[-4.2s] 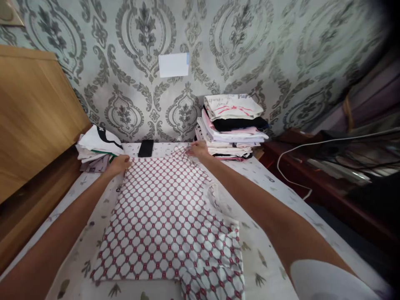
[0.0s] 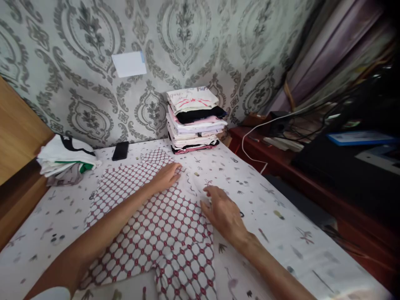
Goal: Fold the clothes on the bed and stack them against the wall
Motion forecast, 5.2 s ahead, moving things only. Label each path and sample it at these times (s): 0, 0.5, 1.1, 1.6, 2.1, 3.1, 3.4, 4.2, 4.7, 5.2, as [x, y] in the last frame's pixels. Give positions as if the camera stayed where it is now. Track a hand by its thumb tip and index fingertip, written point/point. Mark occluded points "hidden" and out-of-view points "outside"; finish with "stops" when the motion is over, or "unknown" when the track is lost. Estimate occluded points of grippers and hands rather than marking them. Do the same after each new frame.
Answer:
white T-shirt with red lattice pattern: [150, 215] [147, 206] [146, 210] [138, 216] [143, 219] [149, 219] [153, 221] [141, 222] [147, 219] [146, 216]
left hand: [179, 175]/[182, 169] [126, 182]/[128, 174] [111, 172]/[111, 172] [98, 190]/[98, 194] [98, 204]/[99, 205] [175, 194]/[181, 192] [175, 195]/[180, 193] [96, 209]/[100, 207] [130, 186]/[132, 177] [118, 198]/[112, 186]
right hand: [201, 200]/[199, 196] [172, 174]/[171, 168] [161, 156]/[161, 153] [171, 171]/[170, 172] [187, 179]/[179, 180] [180, 166]/[180, 165] [182, 166]/[181, 165] [175, 203]/[173, 199] [154, 179]/[154, 169] [159, 179]/[163, 168]

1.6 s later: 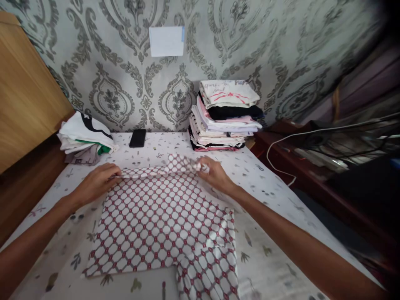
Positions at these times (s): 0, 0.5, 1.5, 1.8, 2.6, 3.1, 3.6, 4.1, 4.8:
white T-shirt with red lattice pattern: [159, 210] [164, 214] [167, 213] [170, 216] [162, 216] [165, 214] [162, 209] [166, 220] [160, 202]
left hand: [121, 177]/[119, 180] [120, 191]/[119, 191] [199, 194]/[204, 193] [198, 194]/[203, 193] [117, 195]/[119, 194] [152, 178]/[152, 168] [137, 187]/[130, 173] [142, 261]/[150, 233] [119, 216]/[117, 214]
right hand: [198, 169]/[196, 170] [212, 180]/[203, 180] [202, 164]/[202, 163] [204, 164]/[203, 163] [199, 203]/[196, 198] [176, 174]/[175, 163] [180, 174]/[183, 163] [246, 288]/[225, 271] [210, 190]/[210, 196]

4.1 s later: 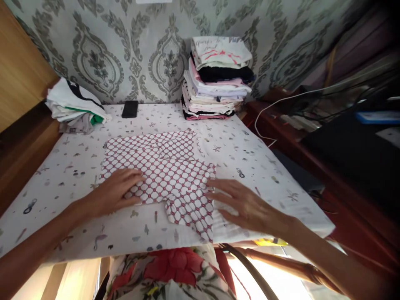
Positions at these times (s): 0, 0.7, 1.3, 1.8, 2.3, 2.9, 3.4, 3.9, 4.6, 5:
white T-shirt with red lattice pattern: [157, 168] [153, 156] [152, 155] [154, 156] [153, 155] [153, 156] [160, 156] [154, 155] [157, 155] [158, 154]
left hand: [139, 196]/[145, 181] [117, 166]/[116, 168] [114, 166]/[113, 160] [115, 162]/[113, 160] [113, 163]/[112, 159] [106, 166]/[108, 161] [158, 145]/[157, 142] [161, 144]/[160, 145] [164, 143]/[160, 145] [166, 143]/[161, 143]
right hand: [218, 207]/[204, 197] [197, 146]/[197, 151] [205, 159]/[199, 153] [190, 139]/[190, 142] [186, 133]/[186, 136] [187, 138]/[185, 140] [196, 130]/[191, 127] [198, 157]/[190, 158] [175, 186]/[173, 187] [180, 180]/[174, 181]

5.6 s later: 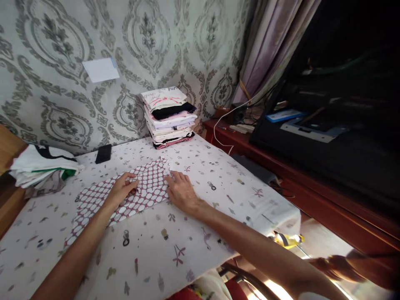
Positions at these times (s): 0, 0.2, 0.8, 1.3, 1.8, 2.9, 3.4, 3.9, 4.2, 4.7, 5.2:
white T-shirt with red lattice pattern: [124, 192] [129, 193] [125, 194] [129, 193] stops
left hand: [141, 180]/[136, 178] [141, 185]/[136, 181] [140, 182]/[137, 177] [164, 161]/[162, 163] [161, 166]/[164, 165] [157, 181]/[158, 183] [159, 178]/[159, 180] [158, 179]/[158, 183] [159, 187]/[157, 189] [156, 191]/[156, 195] [148, 190]/[151, 193]
right hand: [171, 186]/[165, 179] [189, 176]/[180, 173] [186, 188]/[178, 184] [171, 162]/[166, 162] [170, 159]/[167, 158] [161, 171]/[164, 172] [159, 170]/[164, 170] [165, 158]/[164, 157] [158, 164]/[156, 166] [166, 172]/[157, 172] [166, 173]/[159, 171]

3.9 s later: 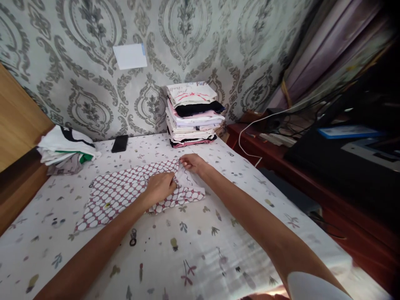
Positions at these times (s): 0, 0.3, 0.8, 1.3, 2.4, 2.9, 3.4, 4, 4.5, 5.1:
left hand: [172, 181]/[172, 185] [172, 191]/[170, 191] [169, 195]/[168, 199] [161, 191]/[163, 195] [136, 187]/[143, 192] [140, 212]/[153, 204] [144, 180]/[139, 185] [162, 172]/[160, 173] [165, 168]/[164, 167] [136, 200]/[127, 201]
right hand: [182, 159]/[181, 158] [174, 165]/[171, 165] [181, 174]/[171, 172] [181, 175]/[173, 171] [176, 174]/[174, 171] [180, 213]/[175, 206] [189, 180]/[191, 188] [193, 193]/[188, 186] [197, 187]/[194, 184] [158, 180]/[155, 174]

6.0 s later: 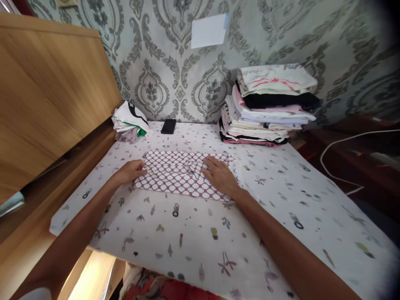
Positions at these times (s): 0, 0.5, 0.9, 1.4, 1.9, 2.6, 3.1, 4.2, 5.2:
white T-shirt with red lattice pattern: [184, 172] [186, 174] [188, 172] [195, 172] [207, 173] [207, 175] [204, 174] [221, 171] [224, 172]
left hand: [147, 173]/[142, 172] [142, 156]/[143, 154] [153, 152]/[148, 151] [159, 144]/[157, 141] [203, 152]/[198, 152] [202, 165]/[202, 158] [203, 190]/[202, 173] [201, 139]/[196, 137] [232, 181]/[237, 169]
right hand: [203, 169]/[203, 160] [154, 192]/[154, 194] [137, 188]/[138, 185] [159, 179]/[157, 178] [204, 191]/[206, 188] [203, 192]/[203, 186] [186, 157]/[184, 159] [205, 186]/[205, 185] [236, 185]/[236, 167]

